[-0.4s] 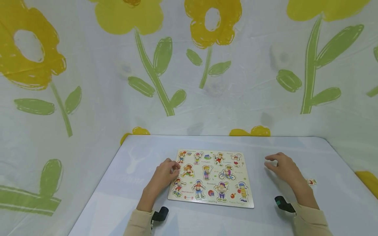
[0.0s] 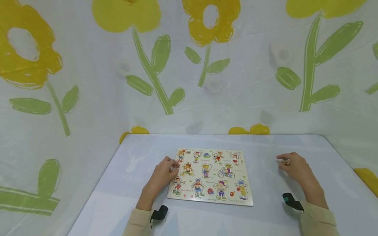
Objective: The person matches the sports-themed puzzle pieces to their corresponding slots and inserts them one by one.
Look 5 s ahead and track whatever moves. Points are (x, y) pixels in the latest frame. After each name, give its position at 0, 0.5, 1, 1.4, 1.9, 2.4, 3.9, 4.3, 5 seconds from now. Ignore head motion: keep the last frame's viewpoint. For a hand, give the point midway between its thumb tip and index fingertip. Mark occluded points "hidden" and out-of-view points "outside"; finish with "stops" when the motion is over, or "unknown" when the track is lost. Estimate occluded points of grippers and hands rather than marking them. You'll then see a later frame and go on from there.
puzzle piece of child with blue cap and red paddle: (286, 161) (288, 165) (288, 165) (288, 165) (286, 164) (276, 162) (250, 181) (243, 186) (242, 190)
right hand: (279, 163) (287, 165) (288, 165) (288, 165) (286, 164) (275, 163) (250, 181) (245, 185) (240, 190)

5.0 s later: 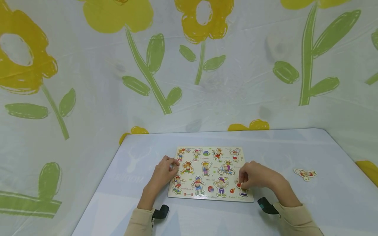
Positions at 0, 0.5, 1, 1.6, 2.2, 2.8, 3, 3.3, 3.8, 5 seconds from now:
right hand: (240, 187) (240, 187) (241, 188) (246, 185) (275, 175) (294, 171) (298, 172) (302, 173) (304, 176) (306, 176)

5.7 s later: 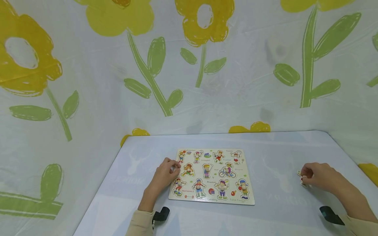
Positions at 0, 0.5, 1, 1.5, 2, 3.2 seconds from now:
puzzle piece of child with raised arms and red shorts: (304, 178) (303, 177) (293, 175) (267, 171) (247, 164) (236, 158)
right hand: (304, 179) (304, 179) (294, 176) (267, 172) (248, 165) (234, 158)

